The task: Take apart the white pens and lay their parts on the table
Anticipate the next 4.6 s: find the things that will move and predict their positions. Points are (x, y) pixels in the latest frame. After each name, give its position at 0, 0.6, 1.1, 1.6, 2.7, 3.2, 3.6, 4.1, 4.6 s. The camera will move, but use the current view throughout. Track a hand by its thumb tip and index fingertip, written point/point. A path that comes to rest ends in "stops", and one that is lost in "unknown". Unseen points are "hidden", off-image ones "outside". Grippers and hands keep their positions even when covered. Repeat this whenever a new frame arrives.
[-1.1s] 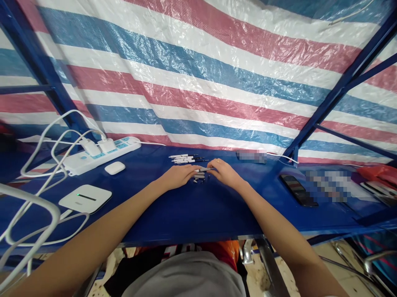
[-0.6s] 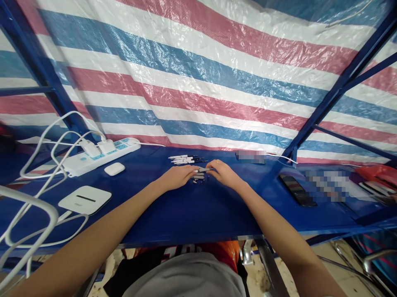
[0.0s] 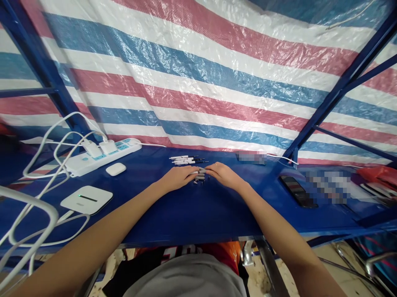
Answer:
white pen barrel: (197, 172) (189, 171) (187, 171) (188, 172) (182, 171) hidden hidden hidden hidden
gray pen grip sleeve: (203, 171) (203, 169) (204, 168) (206, 167) (219, 171) (214, 171) (203, 170) (205, 169) (204, 172)
left hand: (197, 175)/(200, 172) (193, 173)/(194, 175) (190, 171)/(191, 173) (192, 171)/(192, 174) (188, 174)/(186, 174) (185, 169)/(184, 172) (193, 172)/(193, 174) (193, 171)/(195, 171) (196, 176)/(200, 173)
right hand: (207, 174)/(204, 171) (209, 171)/(207, 169) (209, 171)/(207, 168) (210, 169)/(208, 168) (221, 173)/(224, 172) (212, 174)/(209, 170) (208, 173)/(204, 171) (213, 169)/(208, 168) (208, 174)/(203, 173)

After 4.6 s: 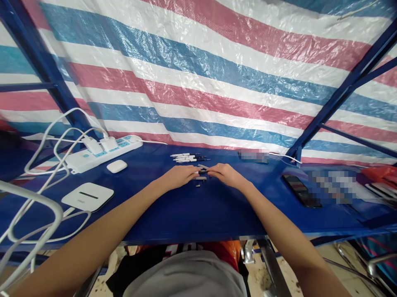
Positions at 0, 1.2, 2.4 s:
gray pen grip sleeve: (205, 171) (215, 173) (215, 171)
left hand: (197, 175)/(201, 172) (186, 162)/(188, 158) (176, 196)/(178, 197)
right hand: (209, 173)/(205, 171) (216, 174)/(215, 173) (221, 174)/(220, 169)

